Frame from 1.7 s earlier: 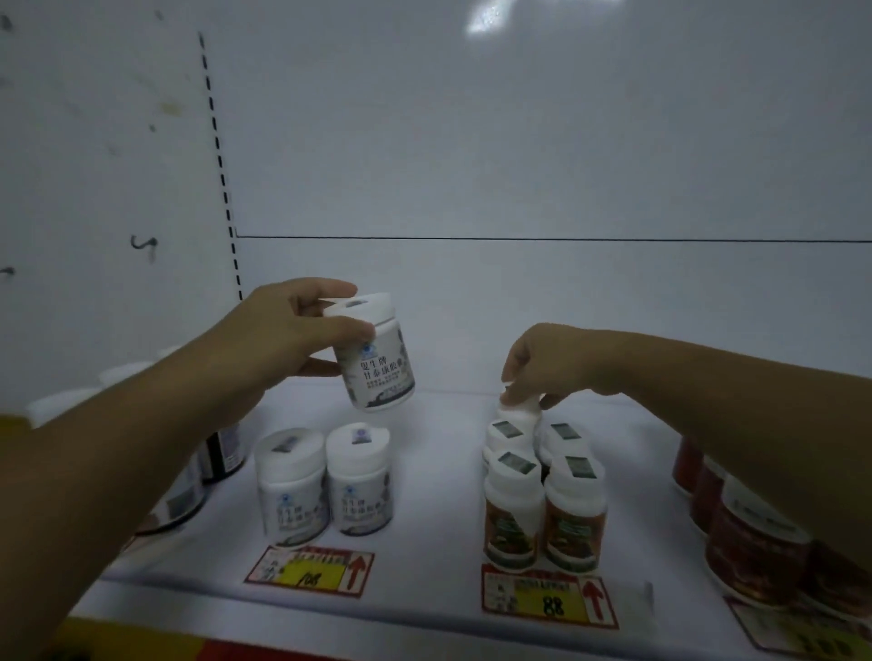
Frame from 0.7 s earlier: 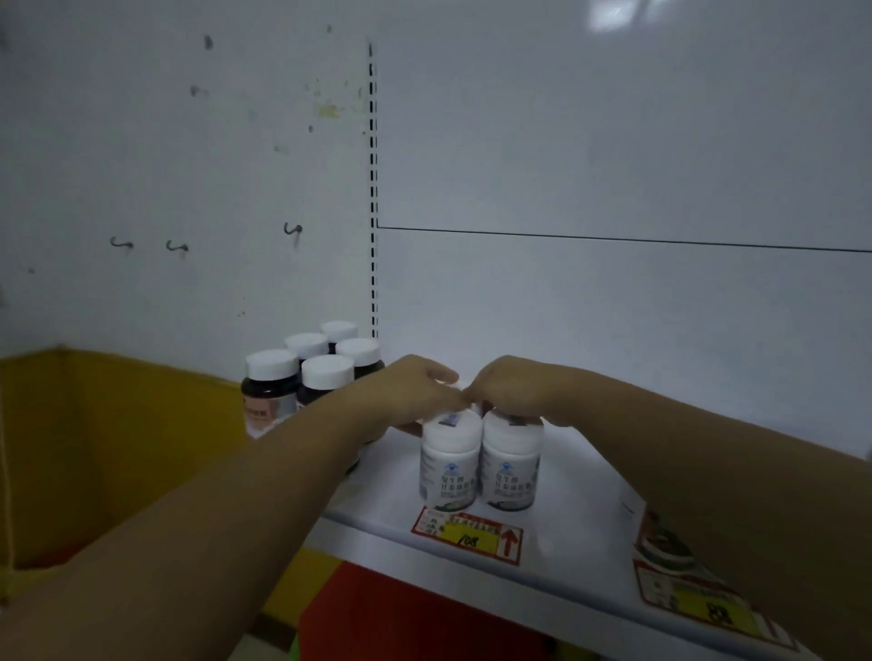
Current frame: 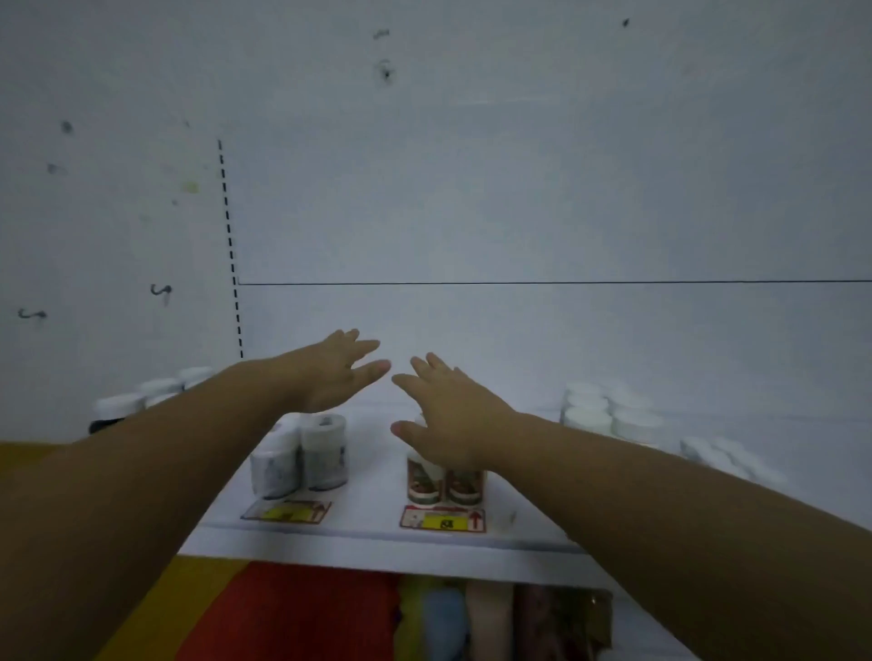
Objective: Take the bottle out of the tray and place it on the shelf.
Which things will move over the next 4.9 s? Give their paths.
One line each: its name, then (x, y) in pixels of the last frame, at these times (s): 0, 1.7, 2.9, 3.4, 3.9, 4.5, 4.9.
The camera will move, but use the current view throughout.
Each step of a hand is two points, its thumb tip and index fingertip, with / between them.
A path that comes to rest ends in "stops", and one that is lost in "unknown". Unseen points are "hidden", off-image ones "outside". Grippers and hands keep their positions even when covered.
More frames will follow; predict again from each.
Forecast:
white capsule bottle with grey print: hidden outside outside outside (286, 524) (257, 340) (295, 394)
white capsule bottle with grey print: hidden outside outside outside (363, 504) (313, 343) (300, 397)
left hand: (387, 363)/(378, 336) outside outside outside/(397, 651) (294, 496)/(292, 450) (284, 333)/(293, 310) (310, 398)/(324, 391)
right hand: (391, 419)/(393, 366) outside outside (504, 648)/(417, 622) (371, 424)/(352, 438) (330, 318)/(347, 312) (312, 402)/(325, 384)

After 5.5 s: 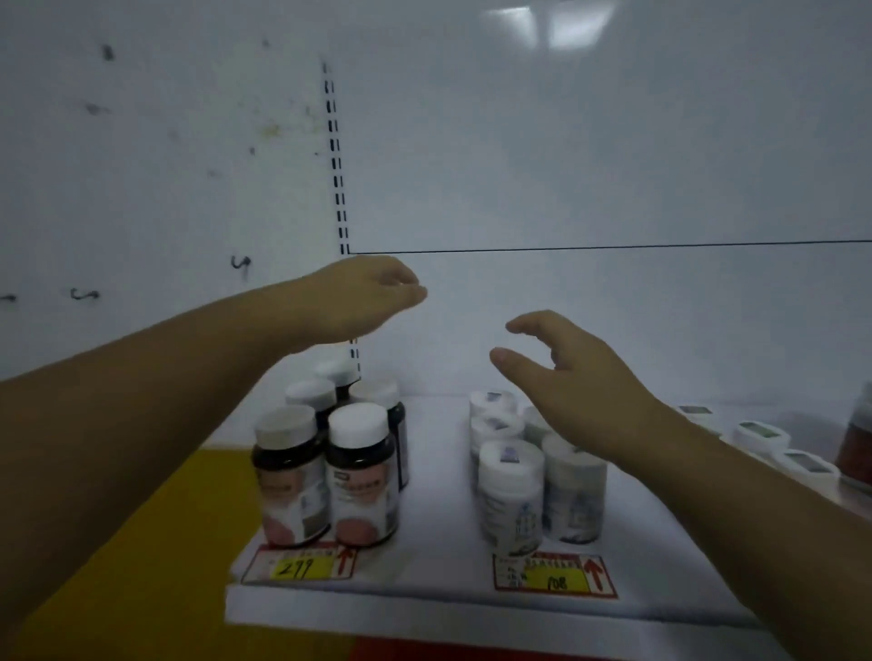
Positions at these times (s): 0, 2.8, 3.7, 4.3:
left hand: (427, 284)/(425, 283) (476, 394)/(475, 357) (551, 469)/(514, 395) (472, 402)/(511, 422)
right hand: (493, 341)/(498, 312) (571, 355)/(553, 331) (581, 418)/(551, 423) (512, 350)/(498, 347)

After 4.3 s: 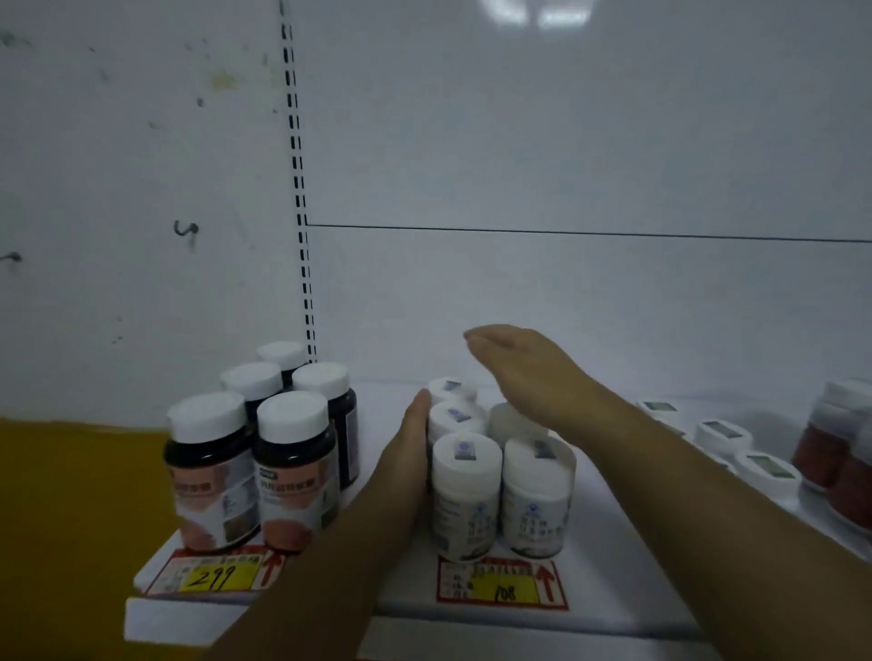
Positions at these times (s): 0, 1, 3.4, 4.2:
left hand: (428, 392)/(469, 415) (713, 412)/(580, 313) outside/(841, 406) outside
right hand: (471, 338)/(458, 333) (791, 339)/(745, 325) outside outside

